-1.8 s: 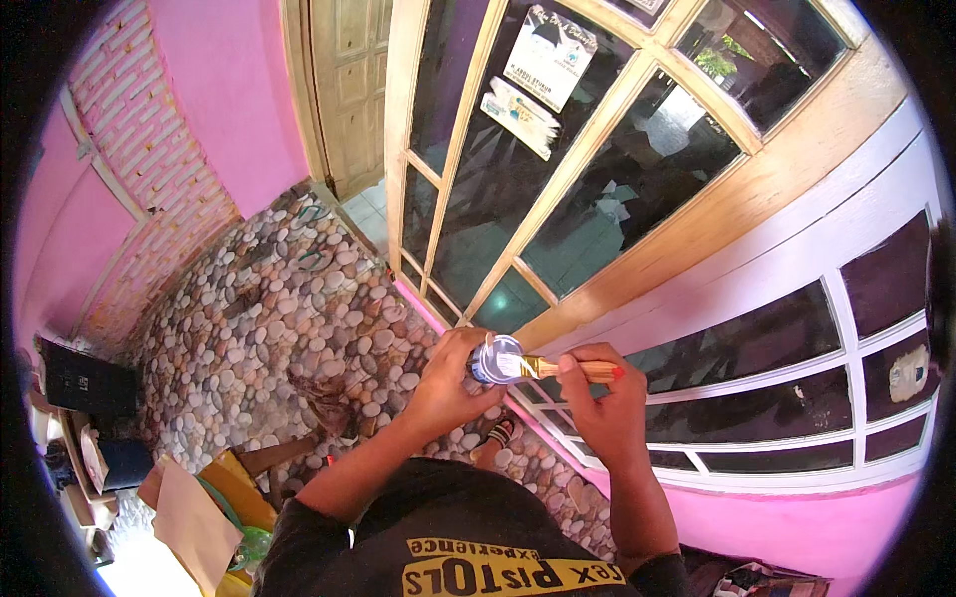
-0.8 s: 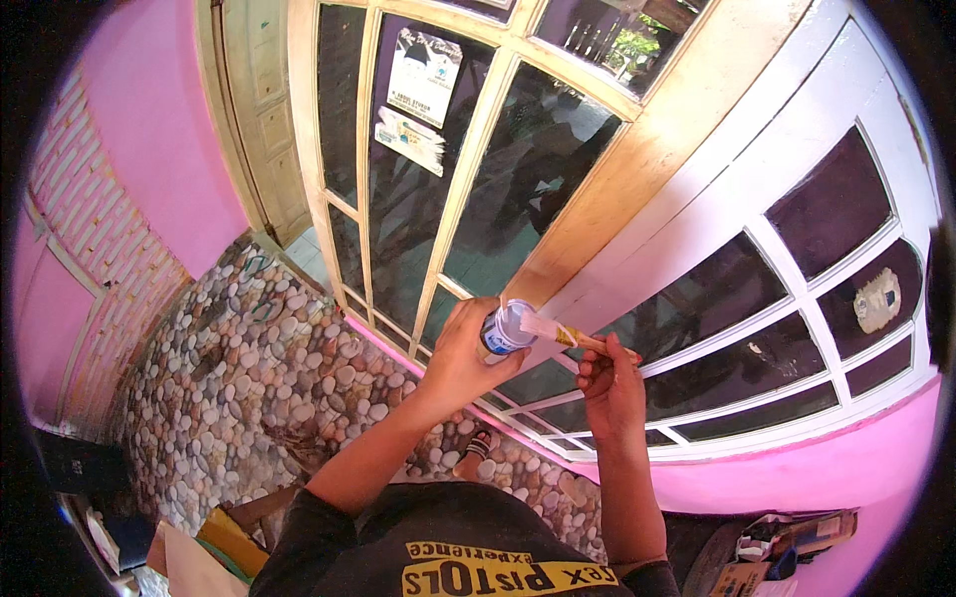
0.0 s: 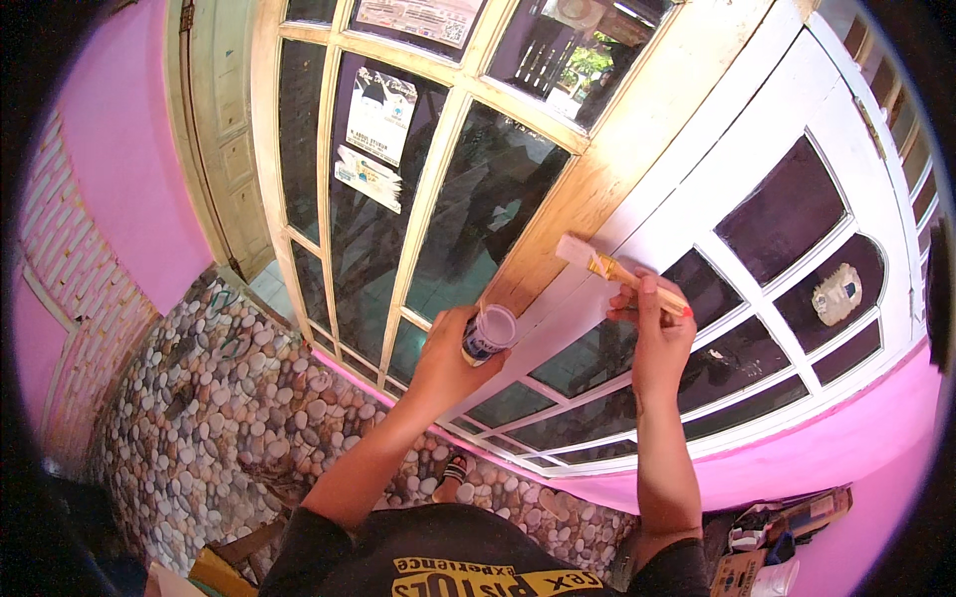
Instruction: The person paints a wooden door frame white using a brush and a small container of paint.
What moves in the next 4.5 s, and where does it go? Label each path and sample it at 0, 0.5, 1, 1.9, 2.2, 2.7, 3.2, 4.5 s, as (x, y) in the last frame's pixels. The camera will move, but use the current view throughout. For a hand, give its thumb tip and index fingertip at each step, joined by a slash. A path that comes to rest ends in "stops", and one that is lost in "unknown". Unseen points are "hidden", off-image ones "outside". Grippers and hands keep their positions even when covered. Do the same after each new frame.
small paint can: (488, 333) (446, 381) (426, 399) (417, 406) (417, 409) (406, 415) (404, 421) (422, 409)
wooden-handled paintbrush: (621, 275) (621, 271) (645, 248) (583, 287) (682, 220) (585, 281) (593, 285) (618, 265)
left hand: (504, 356)/(480, 306) (463, 400)/(438, 358) (445, 420)/(417, 374) (434, 426)/(409, 386) (434, 429)/(409, 389) (423, 434)/(399, 395) (421, 443)/(397, 402) (438, 433)/(417, 385)
right hand: (648, 278)/(635, 273) (629, 281)/(626, 273) (653, 260)/(651, 251) (589, 308)/(586, 297) (680, 241)/(682, 227) (588, 302)/(588, 287) (592, 300)/(592, 288) (611, 289)/(618, 262)

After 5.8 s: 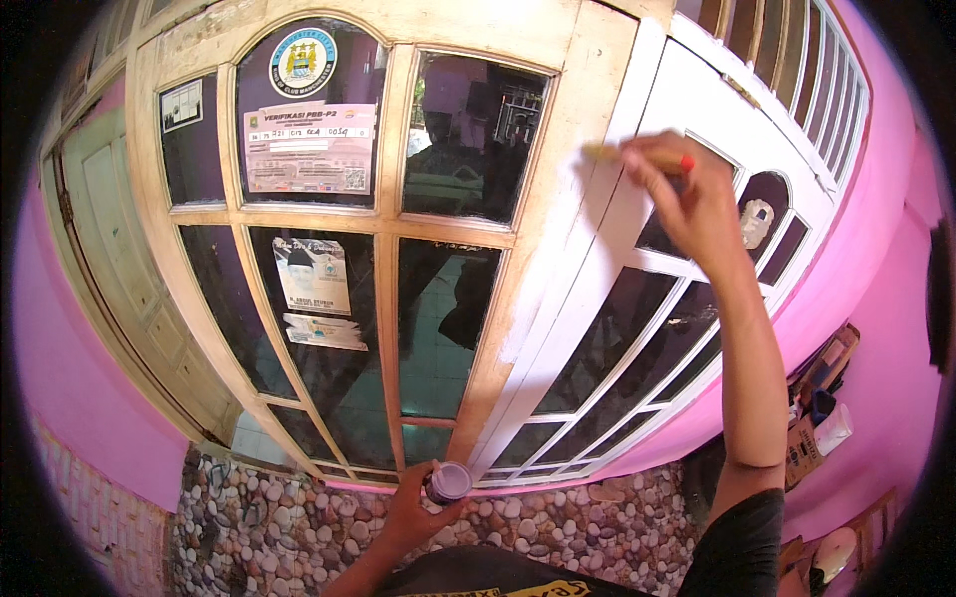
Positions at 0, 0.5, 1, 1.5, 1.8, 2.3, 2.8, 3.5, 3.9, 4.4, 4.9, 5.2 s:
small paint can: (447, 484) (446, 484) (447, 457) (455, 460) (458, 461) (457, 454) (475, 420) (463, 424) (447, 457) (446, 468) (443, 478) (445, 481)
wooden-handled paintbrush: (630, 155) (572, 284) (595, 338) (495, 441) (488, 443) (514, 429) (548, 403) (585, 300) (558, 309) (561, 288) (579, 308) (580, 273)
left hand: (466, 508)/(434, 465) (469, 506)/(435, 466) (465, 481)/(429, 439) (472, 478)/(444, 440) (476, 480)/(450, 442) (474, 474)/(446, 435) (491, 441)/(463, 402) (482, 445)/(450, 408) (467, 475)/(435, 439) (469, 490)/(429, 449) (465, 498)/(430, 462) (467, 501)/(433, 465)
right hand: (631, 162)/(629, 155) (584, 314)/(575, 289) (607, 335)/(602, 330) (494, 444)/(496, 433) (482, 447)/(489, 440) (525, 417)/(523, 419) (580, 391)/(560, 398) (585, 312)/(584, 300) (567, 327)/(564, 311) (571, 302)/(570, 290) (597, 296)/(596, 299) (577, 264)/(586, 278)

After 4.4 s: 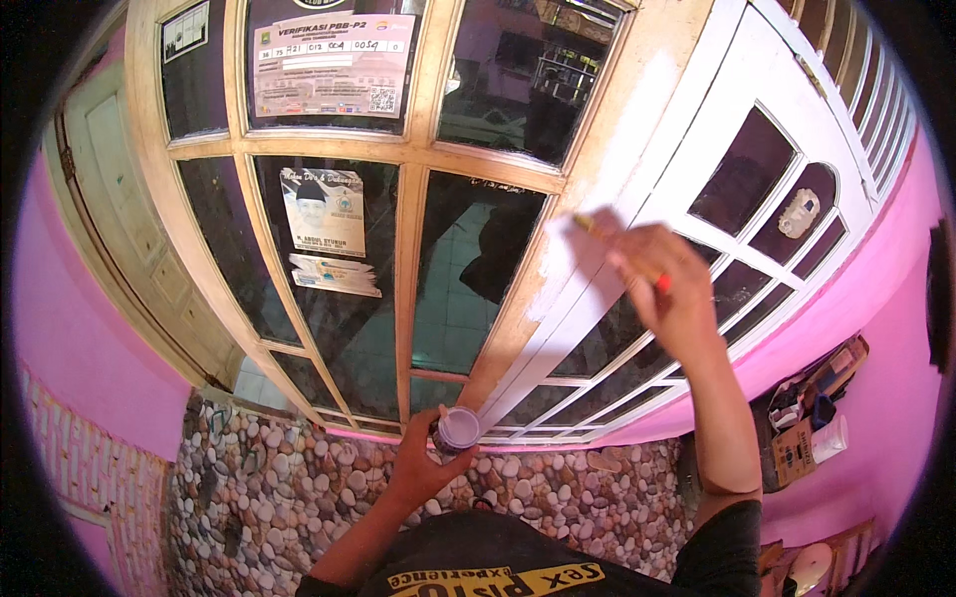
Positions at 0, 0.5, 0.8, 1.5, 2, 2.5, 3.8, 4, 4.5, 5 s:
small paint can: (456, 430) (451, 440) (454, 444) (446, 446) (445, 445) (445, 440) (459, 427) (456, 427) (460, 423) (467, 414)
wooden-handled paintbrush: (609, 246) (626, 270) (632, 232) (685, 154) (682, 155) (672, 255) (499, 420) (488, 418) (496, 414) (539, 398)
left hand: (478, 456)/(439, 409) (472, 464)/(438, 422) (475, 467)/(442, 426) (469, 469)/(435, 426) (467, 471)/(431, 426) (466, 466)/(431, 423) (476, 449)/(448, 405) (476, 450)/(448, 405) (477, 445)/(449, 401) (483, 435)/(458, 395)
right hand: (620, 263)/(620, 250) (647, 260)/(644, 263) (631, 222)/(637, 238) (679, 133)/(679, 164) (687, 133)/(681, 162) (688, 242)/(678, 265) (496, 423)/(503, 410) (483, 421)/(490, 408) (493, 413)/(500, 404) (565, 383)/(555, 387)

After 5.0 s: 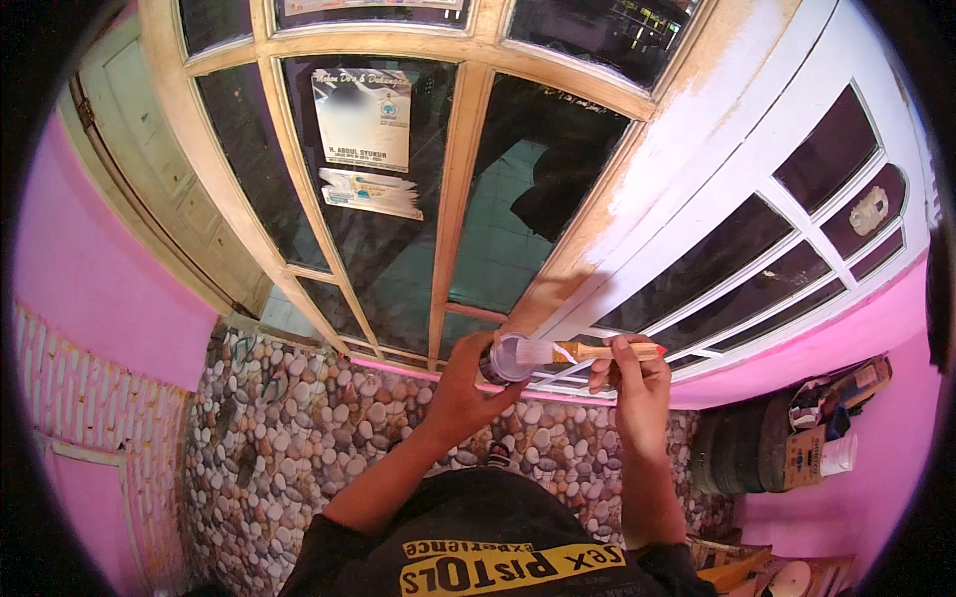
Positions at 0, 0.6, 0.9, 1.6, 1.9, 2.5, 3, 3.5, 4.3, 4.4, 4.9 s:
small paint can: (506, 360) (535, 327) (523, 337) (482, 374) (478, 380) (474, 388) stops
wooden-handled paintbrush: (589, 352) (617, 331) (636, 303) (616, 293) (685, 247) (672, 252) (686, 237) (660, 235) (713, 209) (694, 217) (659, 246)
left hand: (521, 385)/(499, 337) (551, 352)/(526, 302) (536, 362)/(509, 314) (500, 398)/(471, 353) (497, 405)/(468, 360) (494, 410)/(464, 366) stops
right hand: (620, 340)/(607, 342) (655, 334)/(635, 331) (661, 313)/(653, 305) (620, 304)/(626, 292) (678, 263)/(689, 255) (669, 265)/(678, 256) (683, 242)/(691, 240) (667, 233)/(670, 233) (717, 200)/(715, 199) (701, 207)/(701, 206) (663, 250)/(666, 240)

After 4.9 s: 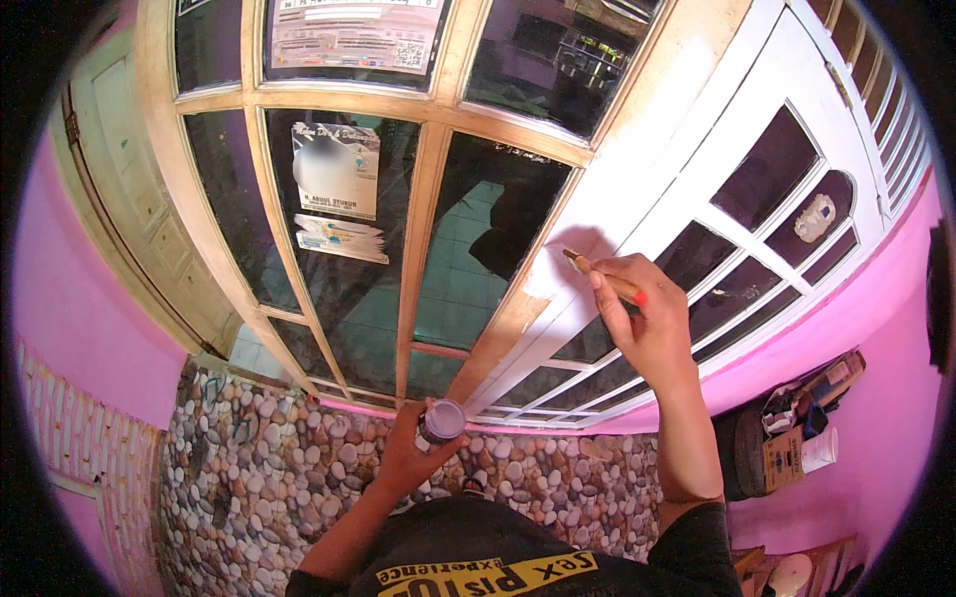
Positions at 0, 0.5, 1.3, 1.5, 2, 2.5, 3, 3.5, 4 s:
wooden-handled paintbrush: (600, 276) (585, 305) (548, 361) (541, 342) (543, 347) (545, 347) (550, 355) (580, 356) (505, 410)
left hand: (462, 445)/(430, 405) (457, 449)/(425, 409) (452, 452)/(423, 415) (455, 450)/(426, 412) (455, 453)/(425, 415) (455, 454)/(424, 416) (454, 454)/(424, 417) (459, 451)/(428, 410) (473, 437)/(454, 394)
right hand: (604, 279)/(606, 271) (596, 322)/(595, 309) (553, 371)/(552, 357) (539, 358)/(538, 345) (545, 361)/(544, 346) (550, 357)/(551, 346) (554, 366)/(554, 355) (588, 361)/(589, 351) (504, 415)/(511, 403)

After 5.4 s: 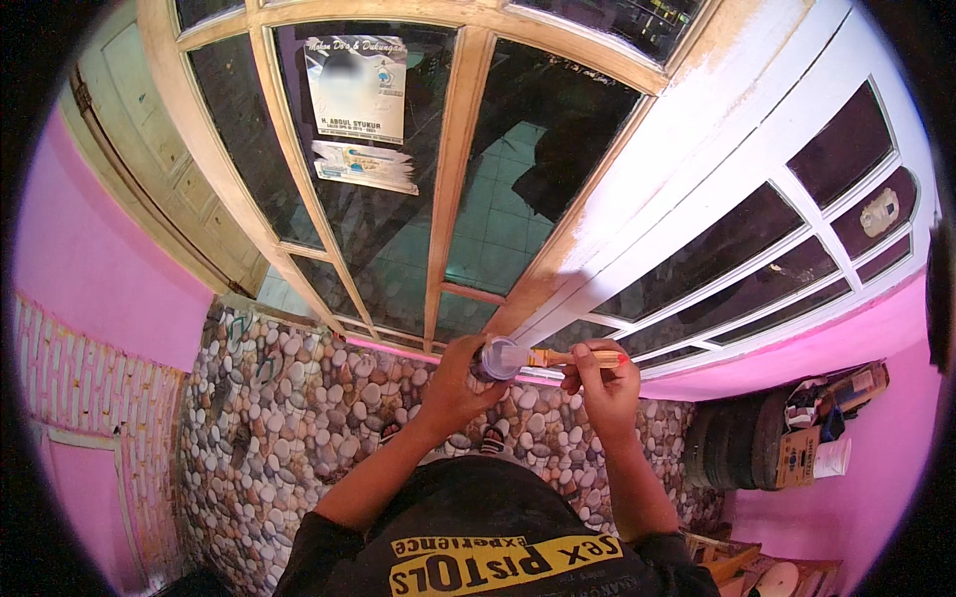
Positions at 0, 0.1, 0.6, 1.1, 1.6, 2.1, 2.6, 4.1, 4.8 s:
small paint can: (496, 360) (498, 357) (506, 343) (511, 328) (477, 348) (452, 370) (416, 376) (398, 346) (396, 343)
wooden-handled paintbrush: (560, 358) (566, 359) (567, 360) (578, 324) (600, 301) (618, 284) (596, 281) (577, 296) (624, 263)
left hand: (507, 386)/(489, 339) (508, 384)/(491, 337) (519, 366)/(498, 321) (524, 347)/(503, 305) (491, 368)/(467, 329) (470, 390)/(442, 348) (429, 401)/(410, 353) (405, 373)/(394, 324) (404, 372)/(394, 317)
right hand: (581, 350)/(576, 352) (587, 349)/(581, 352) (597, 360)/(586, 361) (607, 338)/(596, 329) (624, 323)/(613, 311) (630, 301)/(624, 294) (599, 291)/(592, 289) (574, 311)/(582, 289) (610, 281)/(624, 262)

